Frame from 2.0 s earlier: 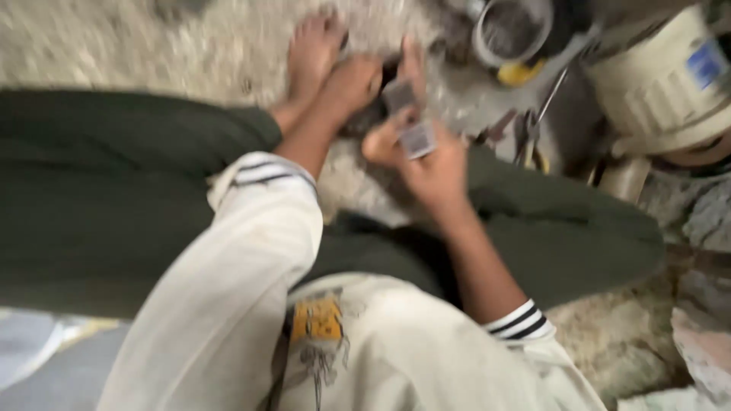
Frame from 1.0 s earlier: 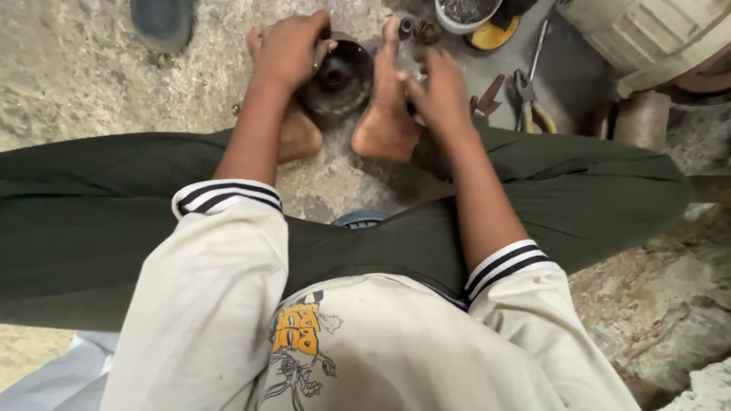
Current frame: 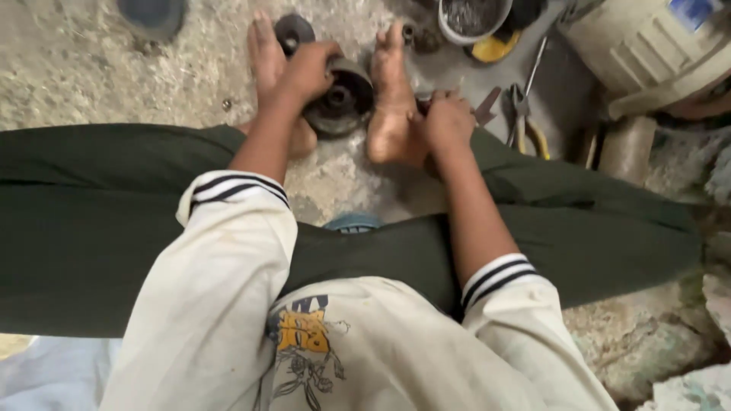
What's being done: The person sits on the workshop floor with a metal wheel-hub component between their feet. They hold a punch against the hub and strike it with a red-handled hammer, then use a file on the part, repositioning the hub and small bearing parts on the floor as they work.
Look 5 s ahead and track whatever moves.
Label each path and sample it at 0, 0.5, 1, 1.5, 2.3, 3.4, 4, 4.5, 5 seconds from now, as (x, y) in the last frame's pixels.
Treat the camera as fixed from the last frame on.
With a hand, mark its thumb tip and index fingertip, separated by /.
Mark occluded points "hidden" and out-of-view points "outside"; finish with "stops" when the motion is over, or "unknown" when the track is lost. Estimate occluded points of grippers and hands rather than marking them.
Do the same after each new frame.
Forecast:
red-handled hammer: (422, 146) (422, 146) (422, 146) (422, 146) (422, 146) (422, 146) (436, 108) (405, 115) (349, 117)
thin metal punch: hidden hidden hidden (330, 63) hidden (322, 79) (320, 79) (322, 78) hidden
left hand: (332, 76)/(337, 57) (333, 66)/(327, 46) (329, 66)/(331, 45) (332, 61)/(337, 53) (342, 39)/(327, 37) (331, 62)/(331, 66) (335, 71)/(338, 66) (335, 67)/(338, 67) (353, 85)/(351, 73)
right hand: (409, 115)/(434, 100) (405, 112)/(433, 102) (401, 120)/(434, 107) (395, 121)/(430, 105) (395, 119)/(429, 105) (392, 116)/(427, 102) (425, 106)/(430, 89) (396, 121)/(395, 112) (367, 130)/(373, 105)

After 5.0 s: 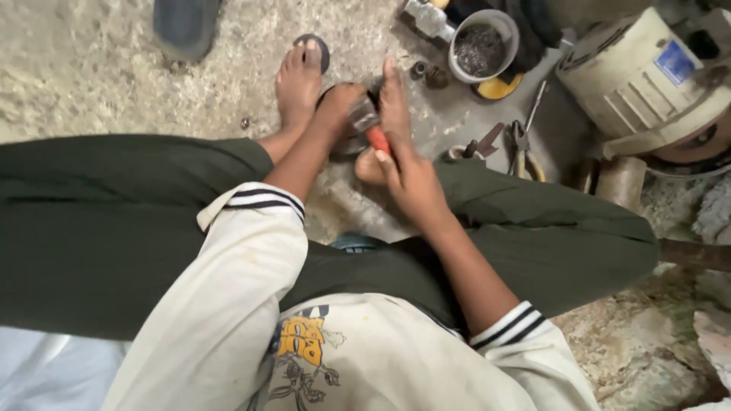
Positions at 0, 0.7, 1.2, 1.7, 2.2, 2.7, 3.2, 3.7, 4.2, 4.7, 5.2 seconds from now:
red-handled hammer: (380, 143) (377, 137) (378, 132) (455, 117) (453, 123) (450, 123) (451, 120) (449, 120) (446, 118) (444, 124) (444, 126)
round metal hub drum: (348, 128) (348, 128) (348, 128) (348, 128) (348, 128) (348, 128) (348, 128) (348, 128) (357, 104) (350, 131) (351, 118)
thin metal punch: hidden hidden hidden hidden (344, 90) (360, 78) (343, 45) (324, 41) (342, 70) (348, 71) (353, 72)
small dark domed bearing cap: (354, 111) (354, 111) (354, 111) (354, 111) (354, 111) (354, 111) (354, 111) (355, 108) (355, 105) (350, 130) (351, 116)
left hand: (368, 109)/(366, 97) (371, 82)/(369, 76) (375, 92)/(369, 81) (363, 77)/(369, 77) (335, 79)/(332, 76) (319, 68)/(305, 63) (338, 62)/(329, 55) (331, 57)/(313, 39) (332, 92)/(336, 73) (344, 102)/(351, 98) (350, 93)/(358, 72)
right hand: (383, 153)/(389, 129) (384, 149)/(393, 128) (370, 148)/(376, 129) (449, 120)/(458, 130) (439, 125)/(451, 132) (435, 127)/(450, 131) (436, 127)/(450, 130) (434, 127)/(450, 130) (434, 127)/(451, 124) (439, 128)/(447, 129) (439, 137)/(449, 134)

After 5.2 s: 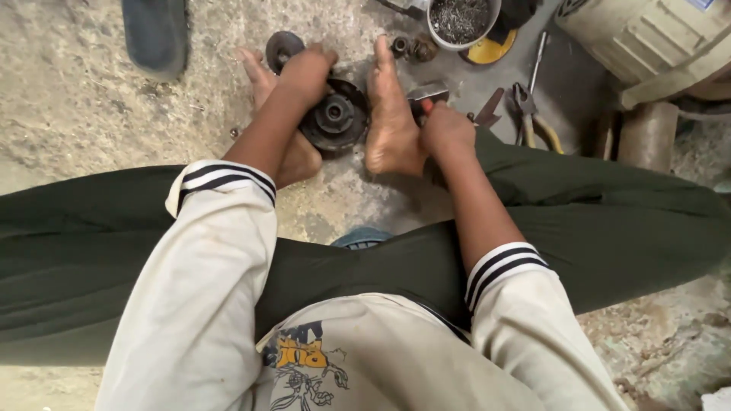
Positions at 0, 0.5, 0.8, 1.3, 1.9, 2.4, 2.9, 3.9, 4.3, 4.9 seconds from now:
red-handled hammer: (428, 108) (427, 108) (427, 107) (427, 109) (427, 107) (426, 108) (429, 108) (426, 107) (426, 101) (359, 152)
thin metal punch: (324, 67) (331, 67) (330, 69) (330, 68) (334, 74) (334, 48) (314, 92) (316, 97) stops
left hand: (328, 89)/(332, 66) (325, 93)/(324, 65) (323, 95)/(327, 66) (323, 91)/(323, 69) (324, 91)/(328, 75) (335, 81)/(325, 49) (330, 79)/(320, 76) (334, 86)/(323, 84) (333, 86)/(329, 85) (340, 105)/(342, 84)
right hand: (427, 120)/(439, 114) (429, 117)/(436, 113) (421, 116)/(435, 114) (425, 117)/(435, 117) (426, 122)/(432, 113) (421, 115)/(434, 115) (427, 120)/(436, 114) (427, 112)/(436, 108) (421, 113)/(434, 112) (347, 163)/(351, 147)

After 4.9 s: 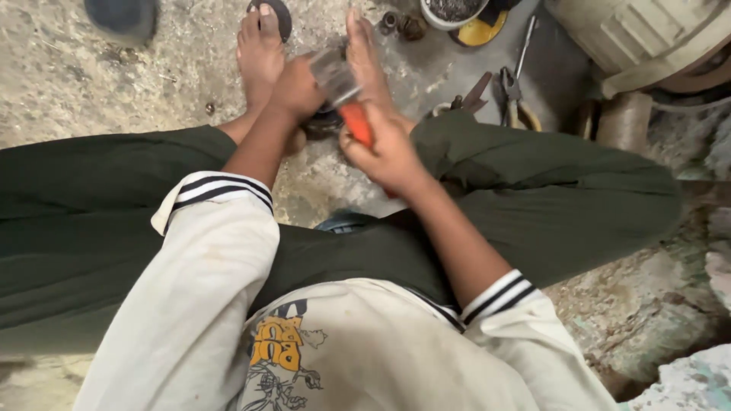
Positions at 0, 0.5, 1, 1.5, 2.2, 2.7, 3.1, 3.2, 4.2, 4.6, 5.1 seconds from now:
red-handled hammer: (358, 123) (409, 87) (441, 87) (416, 96) (338, 133) (340, 132) (411, 102) (422, 94) (436, 101) stops
thin metal punch: (309, 69) (308, 70) (302, 67) (307, 72) hidden hidden (312, 20) (310, 23) (287, 54) (287, 55) (282, 58)
small dark domed bearing cap: (329, 85) (329, 85) (329, 85) (329, 85) (329, 85) (329, 85) (329, 85) (329, 85) (351, 51) (345, 25) (345, 25)
left hand: (330, 77)/(333, 54) (322, 61)/(323, 60) (317, 57)/(319, 63) (321, 59)/(323, 61) (333, 73)/(332, 60) (332, 70)/(331, 66) (309, 18)/(309, 17) (299, 11)/(297, 23) (290, 28)/outside (291, 29)/outside (285, 34)/(271, 3)
right hand: (344, 135)/(349, 118) (400, 109)/(403, 77) (424, 95)/(429, 80) (399, 108)/(407, 94) (336, 146)/(343, 124) (337, 151)/(344, 142) (410, 126)/(422, 105) (417, 116)/(425, 102) (363, 55)/(369, 26) (323, 86)/(327, 56) (329, 102)/(324, 91)

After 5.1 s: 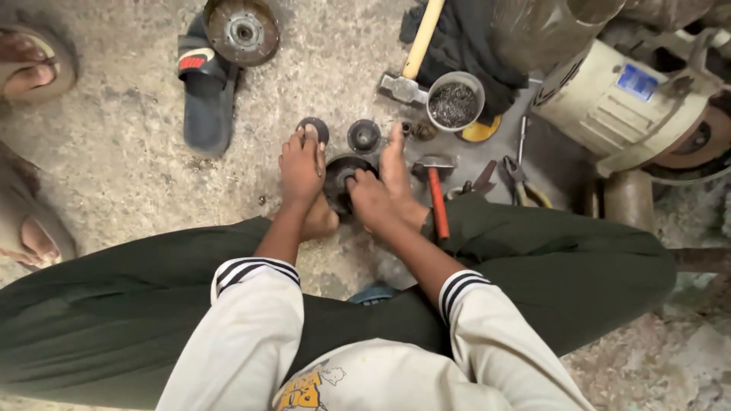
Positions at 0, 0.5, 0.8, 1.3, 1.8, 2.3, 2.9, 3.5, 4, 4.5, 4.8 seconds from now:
round metal hub drum: (347, 184) (347, 184) (347, 184) (347, 184) (347, 184) (347, 184) (351, 174) (356, 122) (343, 137) (252, 173) outside
thin metal punch: (318, 163) (317, 156) hidden hidden hidden hidden hidden (338, 160) (338, 160) (338, 160) hidden
small ball bearing: hidden (355, 185) (347, 170) (348, 160) (346, 163) (335, 131) (335, 159) (334, 188) stops
small metal ring washer: hidden hidden hidden (360, 168) (409, 139) (403, 148) (403, 148) (403, 148) (403, 148) (403, 148) hidden
dark cloth rag: (474, 51) (474, 51) (474, 51) (474, 51) (474, 51) (474, 51) (474, 51) (474, 51) (475, 33) outside outside
left hand: (320, 147)/(311, 126) (323, 145)/(315, 126) (355, 162)/(345, 160) (345, 146)/(352, 161) (345, 152)/(348, 152) (347, 133)/(339, 114) (348, 153)/(341, 139) (344, 117)/(347, 102) (338, 133)/(334, 105) (229, 83)/(259, 56) (69, 156)/(114, 74)
right hand: (355, 193)/(351, 184) (354, 197)/(356, 185) (364, 182)/(362, 172) (371, 170)/(372, 163) (416, 146)/(420, 134) (415, 159)/(423, 150) (421, 147)/(428, 142) (512, 114)/(521, 111) (494, 102)/(509, 83) outside unknown

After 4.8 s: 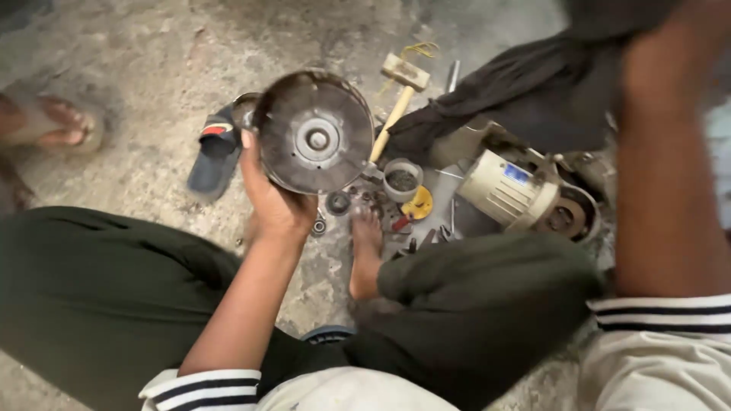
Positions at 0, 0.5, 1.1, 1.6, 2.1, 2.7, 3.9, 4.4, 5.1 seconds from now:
round metal hub drum: (313, 132) (349, 169) (336, 174) (315, 182) (318, 182) (336, 200) (335, 167) (311, 187) (330, 191)
dark cloth rag: (548, 91) (355, 171) (363, 183) (423, 219) (450, 143) (325, 190) (340, 170) (413, 136) (387, 148)
left hand: (246, 132)/(280, 103) (337, 155)/(320, 134) (339, 177)/(318, 146) (251, 186)/(276, 145) (220, 177)/(283, 137) (320, 197)/(314, 174) (309, 162)/(303, 144) (292, 190)/(304, 182) (350, 234)/(349, 219)
right hand: (622, 46)/(637, 4) (370, 181)/(358, 158) (350, 196)/(343, 180) (415, 207)/(407, 190) (476, 159)/(493, 136) (359, 229)/(337, 204) (354, 197)/(336, 178) (490, 118)/(479, 90) (492, 146)/(474, 130)

